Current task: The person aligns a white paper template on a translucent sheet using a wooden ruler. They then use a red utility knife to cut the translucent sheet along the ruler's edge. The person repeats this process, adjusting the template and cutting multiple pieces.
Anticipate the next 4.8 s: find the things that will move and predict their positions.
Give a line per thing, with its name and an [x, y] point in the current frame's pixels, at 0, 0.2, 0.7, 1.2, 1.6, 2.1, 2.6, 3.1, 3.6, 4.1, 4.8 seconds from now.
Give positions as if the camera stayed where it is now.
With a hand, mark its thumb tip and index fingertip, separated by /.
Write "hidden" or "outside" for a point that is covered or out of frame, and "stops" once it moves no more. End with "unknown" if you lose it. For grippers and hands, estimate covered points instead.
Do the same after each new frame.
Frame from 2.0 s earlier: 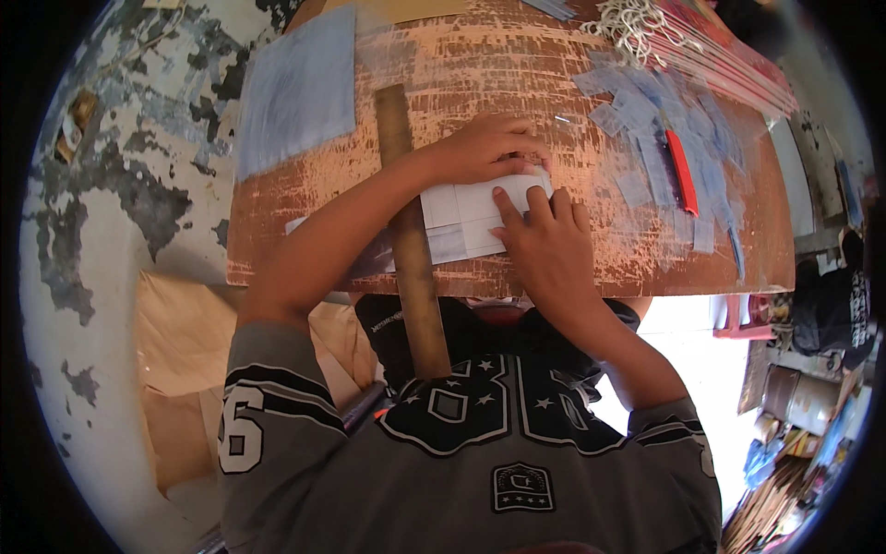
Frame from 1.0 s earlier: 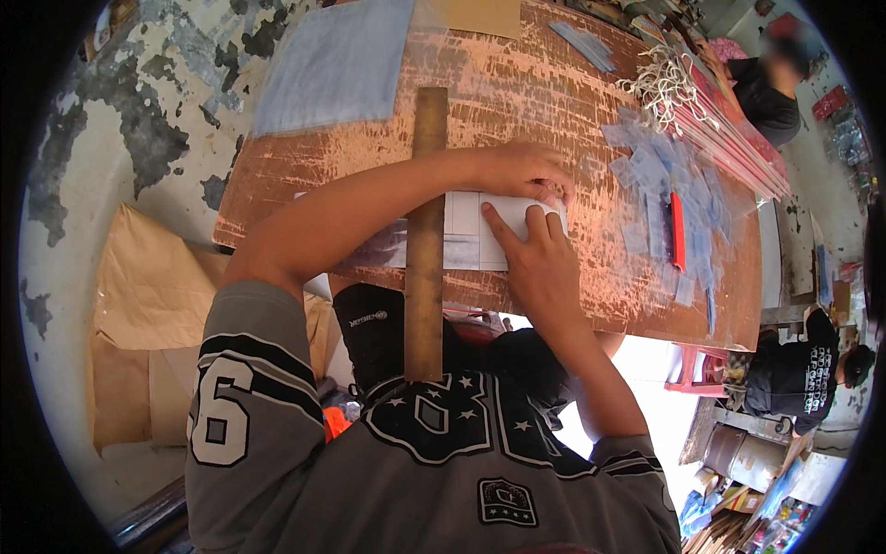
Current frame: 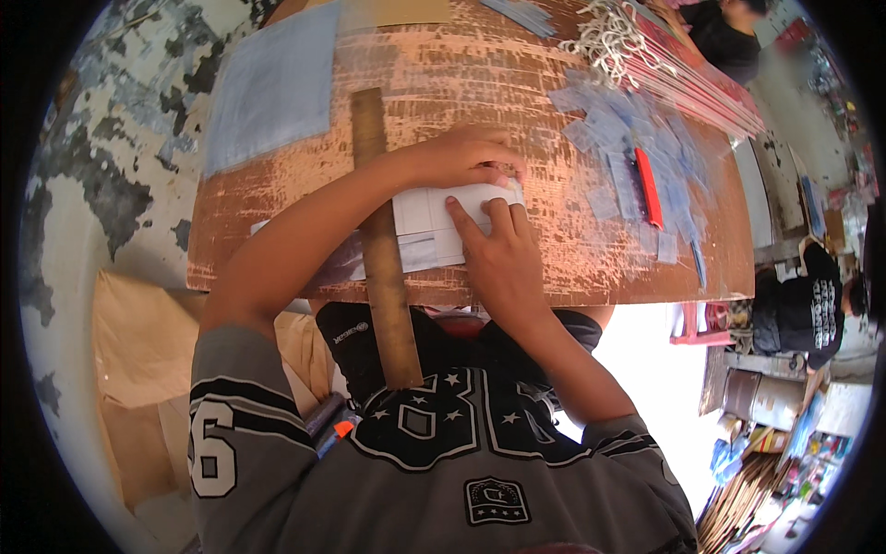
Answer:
white paper template: [454, 222] [457, 219] [454, 217] [455, 217] [454, 221] [455, 224] [472, 211] [468, 209] [469, 209] [467, 209] [461, 214]
left hand: [505, 186]/[516, 180] [503, 186]/[515, 181] [495, 184]/[503, 179] [491, 186]/[503, 178] [496, 186]/[506, 180] [510, 187]/[517, 180] [514, 187]/[526, 181] [516, 189]/[529, 182] [518, 191]/[528, 183] [515, 178]/[532, 171] [379, 257]/[358, 190]
right hand: [471, 240]/[454, 201] [495, 251]/[495, 217] [500, 254]/[514, 218] [498, 255]/[513, 220] [503, 249]/[515, 222] [482, 224]/[489, 205] [487, 223]/[419, 194] [450, 240]/[416, 198] [449, 248]/[418, 198] [441, 251]/[422, 195] [436, 251]/[414, 198]

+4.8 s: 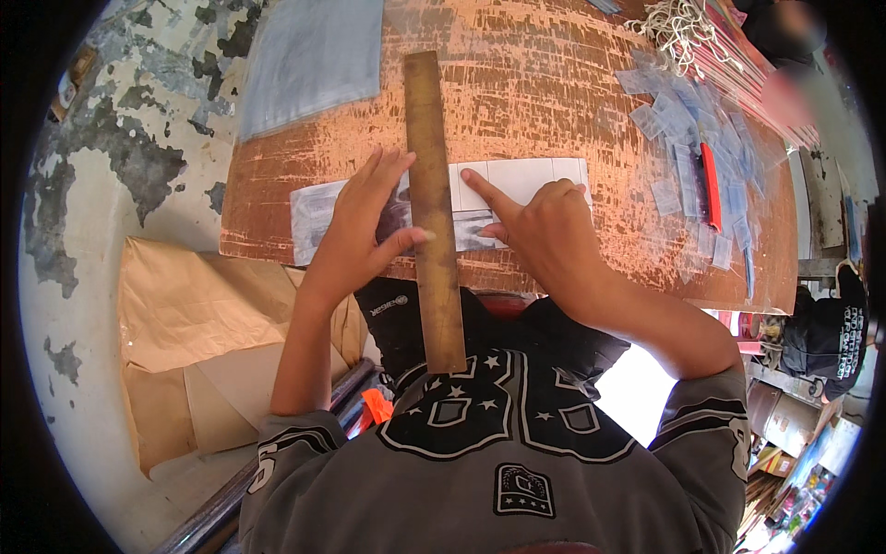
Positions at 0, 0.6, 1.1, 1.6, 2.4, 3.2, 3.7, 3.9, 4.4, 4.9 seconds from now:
wooden ruler: [432, 208] [431, 208] [424, 191] [430, 161] [431, 147] stops
left hand: [430, 232]/[411, 158] [426, 359]/[426, 367] [421, 339]/[437, 340] [420, 289]/[429, 315] [431, 275]/[450, 301] [433, 275]/[451, 299] [432, 273]/[445, 306] [432, 274]/[443, 308] [409, 284]/[416, 312] [450, 243]/[419, 176]

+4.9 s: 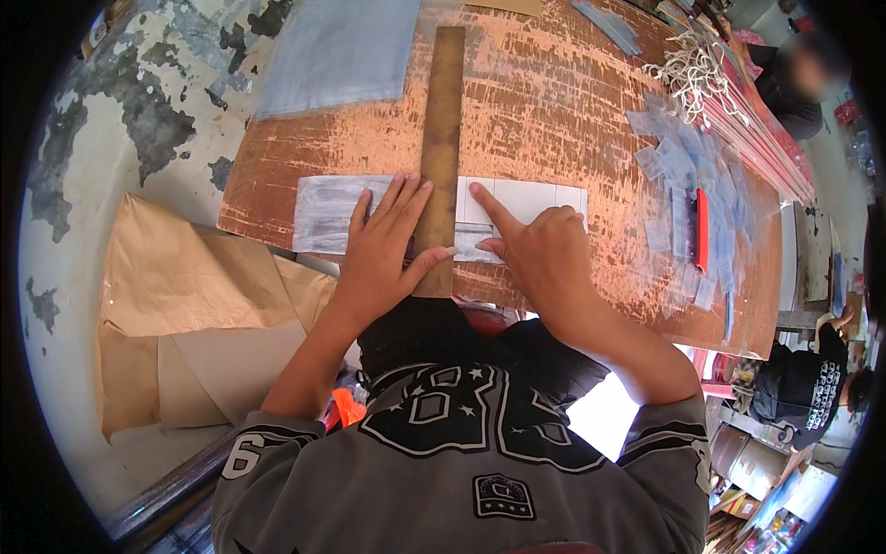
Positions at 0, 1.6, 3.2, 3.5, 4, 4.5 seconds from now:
right hand: [484, 248]/[482, 186] [486, 247]/[483, 185] [607, 226]/[621, 196] [584, 223]/[608, 189] [565, 228]/[592, 186] [569, 227]/[592, 195]

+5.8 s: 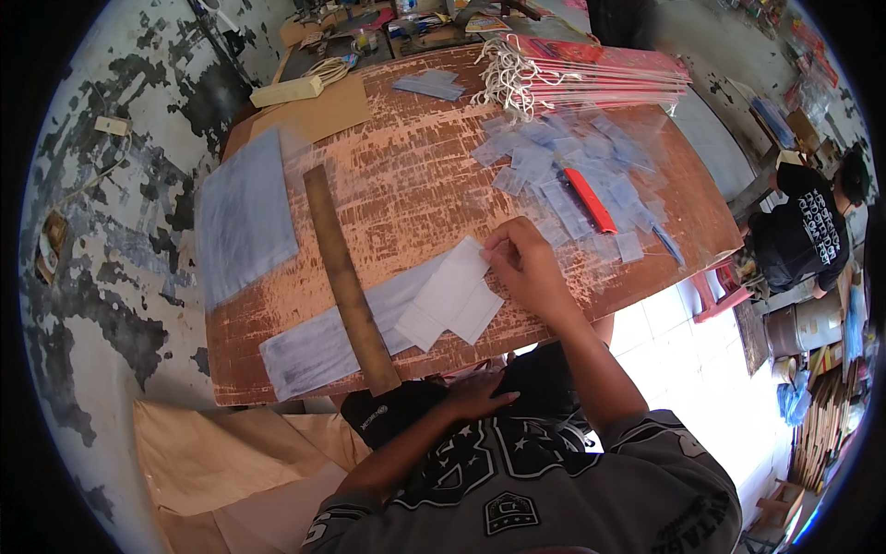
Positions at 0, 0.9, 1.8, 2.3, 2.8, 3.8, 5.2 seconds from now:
white paper template: [451, 294] [506, 178] stops
red utility knife: [588, 199] [589, 197] [604, 198] [570, 257] [557, 275] [447, 319] [418, 339]
left hand: [517, 397]/[506, 366] [509, 382]/[503, 365] [510, 385]/[505, 356] [488, 356]/[478, 345] [516, 397]/[520, 387] [460, 334]/[439, 325] [403, 334]/[400, 334]
right hand: [490, 252]/[495, 244] [583, 203]/[599, 185] [599, 195]/[592, 198] [577, 242]/[561, 251] [559, 255]/[541, 262] [454, 348]/[433, 309] [434, 384]/[421, 320]

